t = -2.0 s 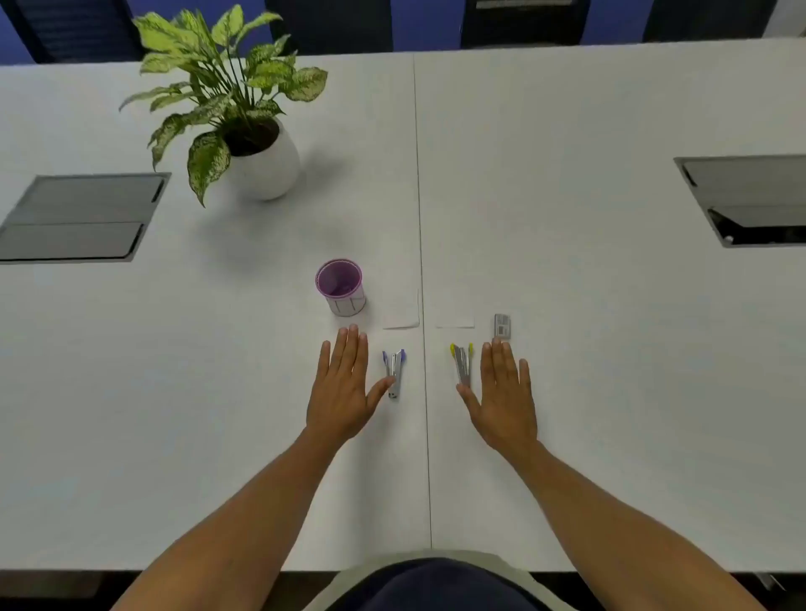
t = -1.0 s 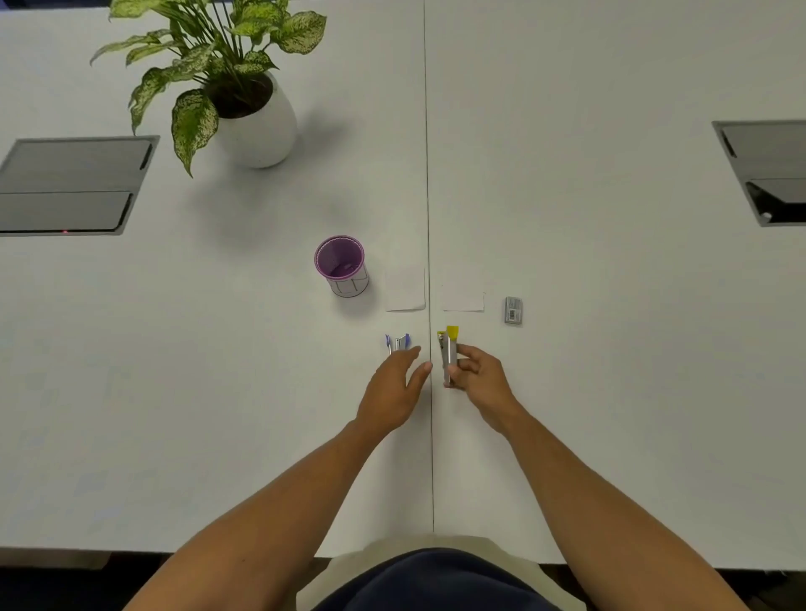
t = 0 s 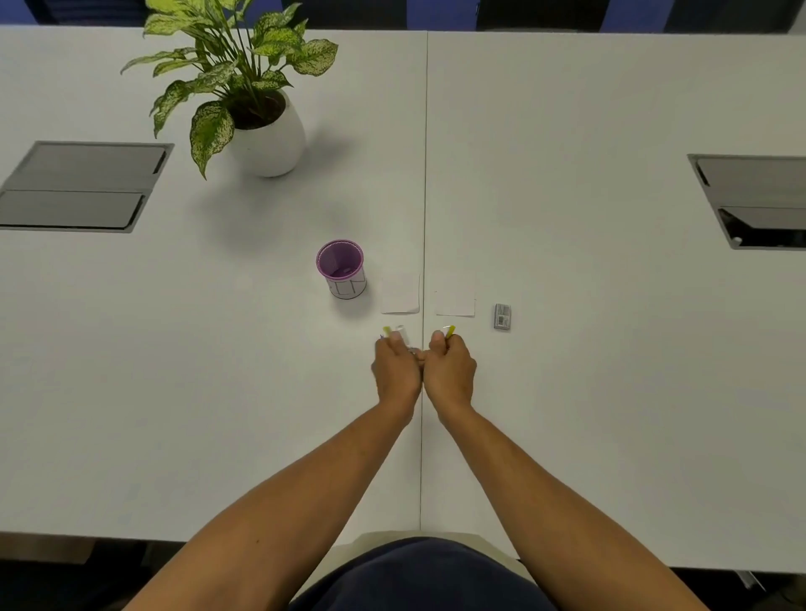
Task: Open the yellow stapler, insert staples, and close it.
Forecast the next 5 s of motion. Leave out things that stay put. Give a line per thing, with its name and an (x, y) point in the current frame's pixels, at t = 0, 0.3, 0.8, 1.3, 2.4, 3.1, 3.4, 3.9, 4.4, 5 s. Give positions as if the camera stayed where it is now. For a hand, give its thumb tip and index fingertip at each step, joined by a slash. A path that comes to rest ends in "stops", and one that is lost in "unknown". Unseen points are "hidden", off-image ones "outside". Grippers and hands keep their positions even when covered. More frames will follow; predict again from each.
yellow stapler: (419, 352) (412, 350) (427, 367) (429, 367) (440, 367) (453, 377) stops
left hand: (395, 332)/(411, 347) (374, 319)/(395, 326) (406, 308)/(432, 323) (426, 325)/(418, 300) (438, 337)/(439, 329) (451, 367)/(451, 361) (450, 364)/(454, 363) (442, 365)/(449, 366) (442, 366)/(448, 369) (440, 388)/(449, 375)
right hand: (440, 331)/(430, 348) (440, 335)/(428, 344) (426, 347)/(412, 358) (431, 347)/(414, 355) (444, 352)/(432, 356) (460, 349)/(442, 355) (460, 348)/(442, 353) (472, 358)/(454, 370) (505, 348)/(496, 361) (499, 322)/(513, 309)

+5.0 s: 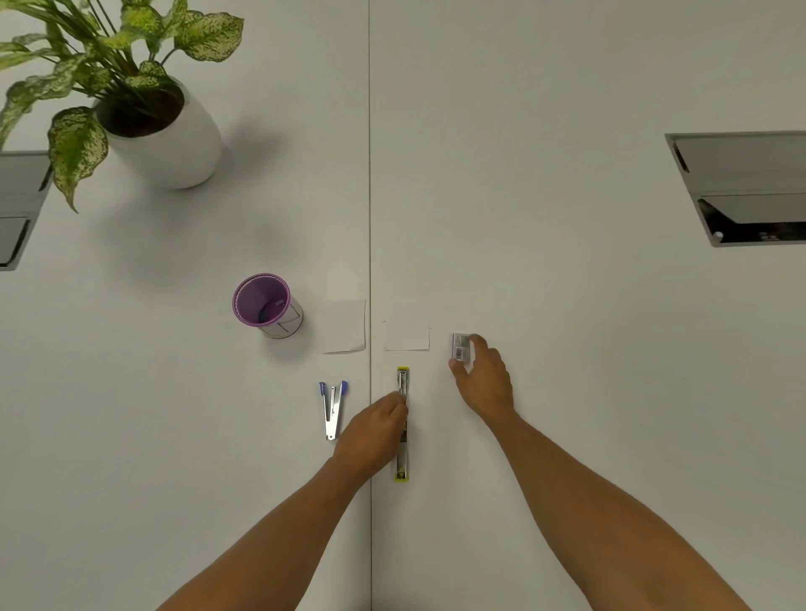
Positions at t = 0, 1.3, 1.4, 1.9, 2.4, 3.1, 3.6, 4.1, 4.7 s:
yellow stapler: (403, 425) (398, 444) stops
small staple box: (461, 349) (437, 408) (437, 411) (430, 430) (425, 431) (414, 428) (419, 427) (422, 427) (432, 429)
left hand: (391, 440)/(400, 426) (423, 425)/(422, 400) (421, 428)/(420, 404) (412, 443)/(411, 412) (402, 436)/(397, 414) (368, 417)/(380, 416) (392, 413)/(386, 417) (392, 420)/(384, 441) (368, 403)/(368, 408)
right hand: (454, 360)/(471, 340) (415, 405)/(443, 396) (414, 409)/(441, 401) (417, 423)/(433, 421) (419, 420)/(431, 425) (408, 416)/(427, 430) (408, 417)/(425, 430) (411, 418)/(427, 432) (428, 417)/(443, 427)

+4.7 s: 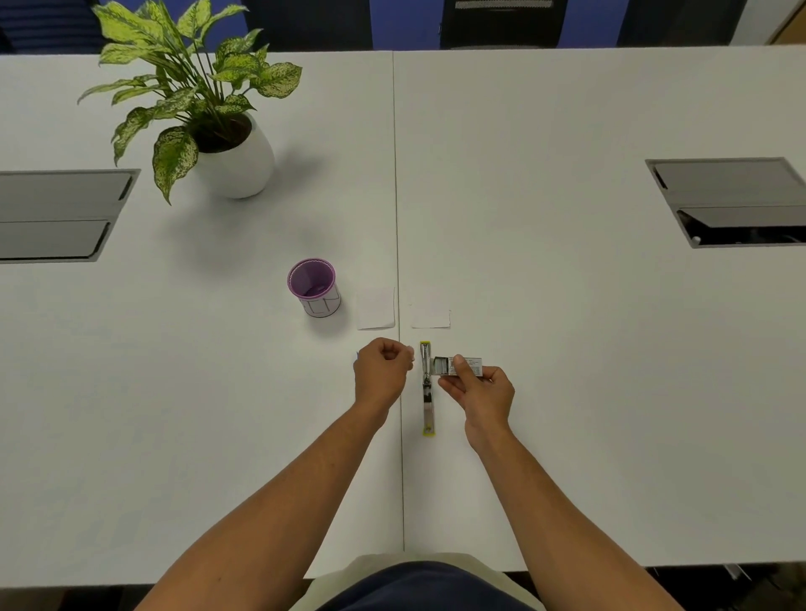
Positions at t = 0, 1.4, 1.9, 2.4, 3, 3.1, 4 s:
small staple box: (460, 367) (480, 365) (467, 366) (467, 367) (463, 366) stops
strip of staples: (409, 353) (413, 391) hidden hidden hidden hidden hidden
left hand: (406, 348)/(406, 353) (410, 364)/(410, 374) (439, 365)/(443, 356) (449, 368)/(446, 359) (449, 374)/(444, 357) (449, 373)/(444, 358) (450, 382)/(441, 369)
right hand: (456, 359)/(469, 369) (479, 359)/(488, 369) (463, 359)/(469, 367) (464, 359)/(474, 364) (469, 358)/(469, 355) (468, 360)/(469, 355) (459, 365)/(460, 352)

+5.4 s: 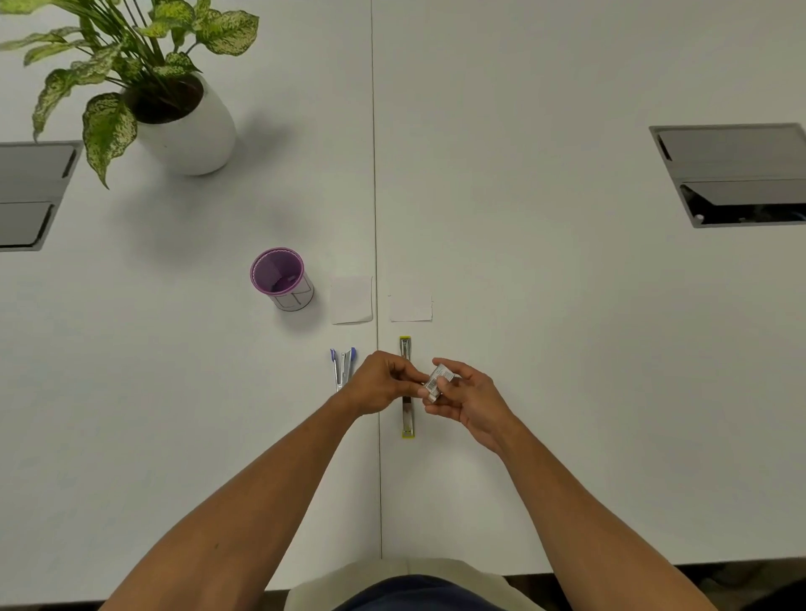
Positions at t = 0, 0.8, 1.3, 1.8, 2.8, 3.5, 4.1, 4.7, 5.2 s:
small staple box: (438, 382) (479, 320) (480, 304) stops
strip of staples: hidden hidden (392, 388) (392, 379) (392, 360) hidden hidden hidden hidden
left hand: (425, 391)/(427, 382) (388, 387)/(389, 367) (392, 409)/(393, 391) (391, 411)/(392, 395) (394, 364)/(390, 352) (398, 365)/(396, 351) (405, 369)/(402, 362) (405, 369)/(409, 367) (412, 370)/(407, 363)
right hand: (436, 382)/(432, 364) (481, 319)/(486, 309) (485, 300)/(490, 296) (452, 340)/(456, 335) (417, 387)/(409, 389) (411, 383)/(406, 377) stops

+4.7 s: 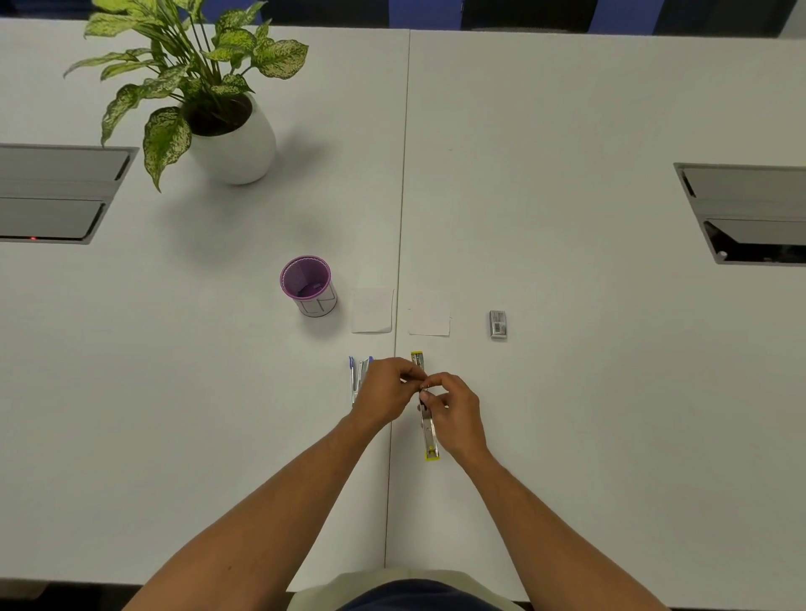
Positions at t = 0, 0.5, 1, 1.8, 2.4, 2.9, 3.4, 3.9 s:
yellow stapler: (424, 408) (427, 409) (425, 410) (422, 408) (424, 404) (425, 386) (434, 385) (432, 387)
left hand: (421, 380)/(425, 378) (428, 382)/(424, 375) (419, 376)/(410, 358) (415, 349)/(415, 360) (417, 356)/(416, 360) (418, 362)/(416, 366) (433, 362)/(441, 363) (439, 369)/(435, 368)
right hand: (426, 395)/(421, 388) (429, 396)/(425, 391) (426, 398)/(421, 394) (422, 390)/(426, 370) (423, 388)/(425, 389) (444, 380)/(431, 387) (426, 386)/(435, 358) (424, 383)/(423, 367)

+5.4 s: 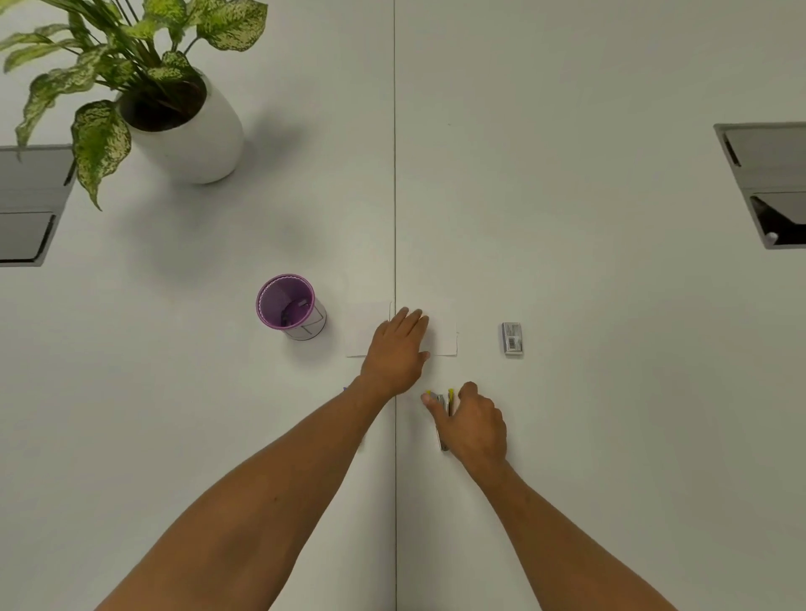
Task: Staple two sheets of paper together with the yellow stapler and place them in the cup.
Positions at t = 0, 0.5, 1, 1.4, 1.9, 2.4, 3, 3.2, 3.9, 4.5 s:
small white paper sheets: (437, 331) (437, 331) (439, 339) (435, 357) (433, 400) (433, 413) (431, 424) (430, 426) (423, 415) (393, 412)
left hand: (425, 349)/(422, 313) (423, 343)/(422, 307) (427, 336)/(427, 335) (424, 348)/(427, 337) (420, 370)/(426, 376) (419, 390)/(421, 392) (428, 400)/(426, 403) (419, 401)/(423, 404) (405, 410)/(400, 415) (378, 409)/(378, 414)
right hand: (428, 395)/(460, 404) (449, 343)/(452, 305) (447, 348)/(448, 343) (457, 335)/(443, 337) (447, 391)/(443, 379) (449, 393)/(442, 387) (435, 400)/(441, 388) (446, 400)/(442, 395) (448, 392)/(447, 387) (428, 418)/(453, 403)

